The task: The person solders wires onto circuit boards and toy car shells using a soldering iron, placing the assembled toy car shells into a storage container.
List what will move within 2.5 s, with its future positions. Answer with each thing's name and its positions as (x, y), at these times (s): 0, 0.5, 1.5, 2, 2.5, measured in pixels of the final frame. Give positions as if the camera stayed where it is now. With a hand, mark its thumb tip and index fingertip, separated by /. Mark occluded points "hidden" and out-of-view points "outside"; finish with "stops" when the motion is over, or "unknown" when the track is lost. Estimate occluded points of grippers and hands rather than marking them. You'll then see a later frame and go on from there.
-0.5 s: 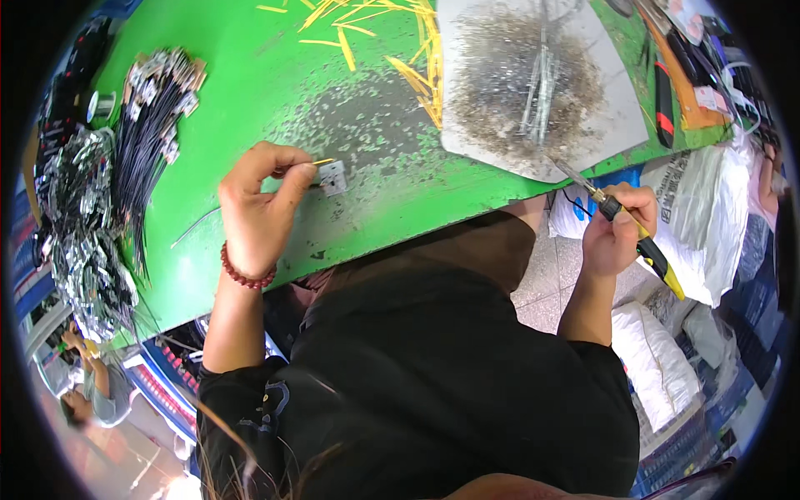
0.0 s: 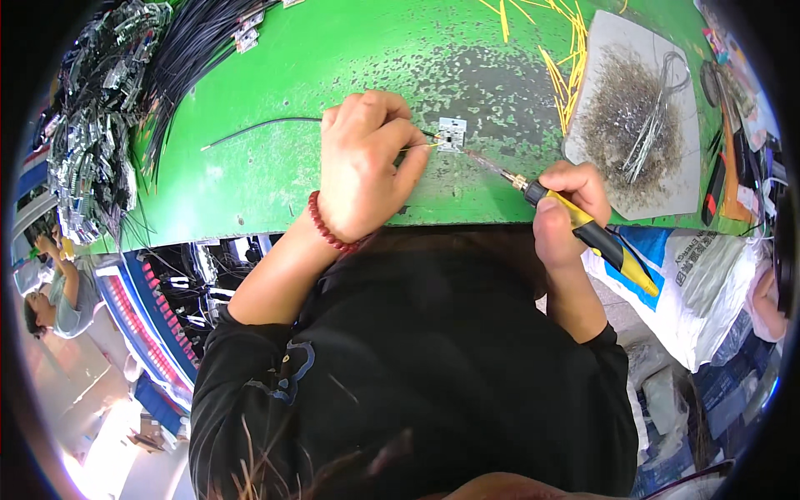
yellow and black soldering iron: (569, 216) (553, 215) (573, 237) (572, 238) (583, 227)
left hand: (417, 147)/(412, 145) (418, 148)/(416, 145) (528, 73)/(532, 63) (516, 49)/(514, 42) (461, 61)/(454, 57)
right hand: (540, 197)/(550, 184) (521, 197)/(534, 181) (543, 210)/(559, 194) (542, 207)/(558, 196) (555, 198)/(567, 185)

